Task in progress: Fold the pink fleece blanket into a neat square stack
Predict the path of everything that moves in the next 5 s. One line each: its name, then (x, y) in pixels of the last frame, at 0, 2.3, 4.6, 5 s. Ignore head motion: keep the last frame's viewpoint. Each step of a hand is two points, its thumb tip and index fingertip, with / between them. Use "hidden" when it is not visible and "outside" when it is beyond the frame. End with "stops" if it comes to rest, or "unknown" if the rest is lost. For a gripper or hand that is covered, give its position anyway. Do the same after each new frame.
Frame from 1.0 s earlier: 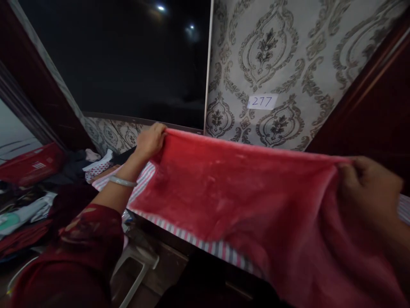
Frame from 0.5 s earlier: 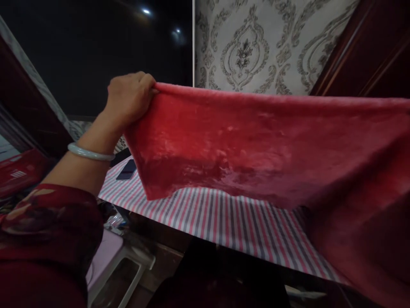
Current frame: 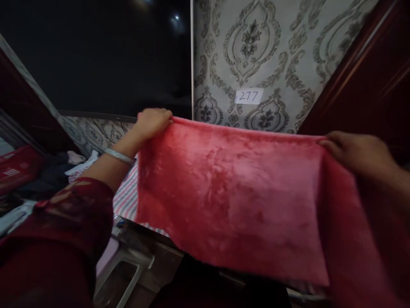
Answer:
pink fleece blanket: (275, 210) (250, 179) (245, 201) (244, 197)
left hand: (170, 120)/(168, 120) (159, 162)/(154, 164) (169, 151)/(165, 152) (167, 147)/(164, 151)
right hand: (310, 145)/(311, 146) (244, 201)/(237, 194) (246, 165)/(244, 166) (251, 159)/(250, 162)

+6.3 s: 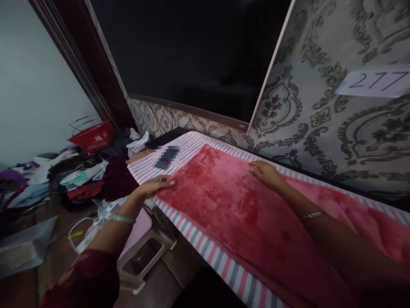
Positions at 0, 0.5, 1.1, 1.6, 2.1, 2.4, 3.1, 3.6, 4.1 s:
pink fleece blanket: (282, 222) (237, 205) (226, 201) (228, 198) (220, 194) (223, 195) (267, 205) (349, 258) (300, 224)
left hand: (178, 184)/(178, 186) (169, 189)/(172, 191) (170, 186)/(173, 189) (174, 184)/(175, 183) (159, 179)/(159, 175) (160, 181)/(160, 177) (160, 180)/(159, 175) (167, 176)/(163, 170) (285, 201)/(280, 187)
right hand: (250, 168)/(246, 166) (212, 151)/(212, 153) (211, 148)/(212, 151) (209, 153)/(213, 154) (203, 145)/(204, 145) (205, 150)/(206, 144) (254, 213)/(244, 198) (262, 266)/(252, 243) outside

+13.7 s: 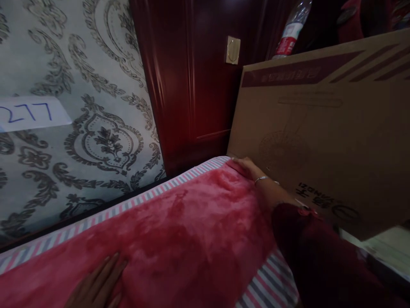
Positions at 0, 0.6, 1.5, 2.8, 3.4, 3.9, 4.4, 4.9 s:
pink fleece blanket: hidden (159, 245) (147, 246) (136, 258) (127, 265) (140, 252) (145, 250) (144, 248)

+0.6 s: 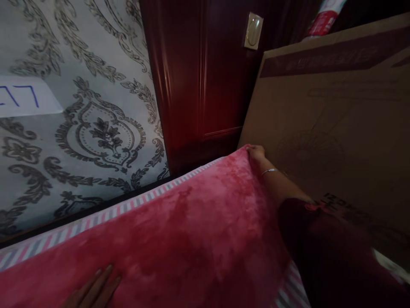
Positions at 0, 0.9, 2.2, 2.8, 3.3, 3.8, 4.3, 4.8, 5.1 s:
pink fleece blanket: (160, 248) (145, 258) (132, 273) (120, 285) (137, 265) (143, 264) (141, 260) (137, 261) (124, 277)
right hand: (243, 146)/(242, 148) (263, 160)/(259, 159) (308, 202)/(295, 191) (239, 134)/(234, 129) (299, 183)/(297, 186) (301, 167)/(295, 159) (309, 198)/(302, 191) (315, 204)/(309, 198) (314, 224)/(307, 213)

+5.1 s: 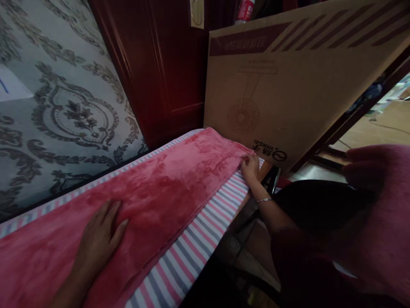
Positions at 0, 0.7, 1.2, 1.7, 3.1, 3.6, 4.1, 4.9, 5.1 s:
pink fleece blanket: (125, 205) (87, 259) (75, 266) (75, 279) (83, 285) (94, 271) (132, 247) (104, 258) (100, 258)
left hand: (122, 219)/(120, 203) (165, 237)/(173, 227) (176, 252)/(183, 241) outside/(92, 305) unknown
right hand: (244, 161)/(241, 157) (222, 185)/(215, 181) (231, 187)/(224, 185) (229, 188)/(222, 181) (143, 300)/outside (142, 300)/outside outside outside outside

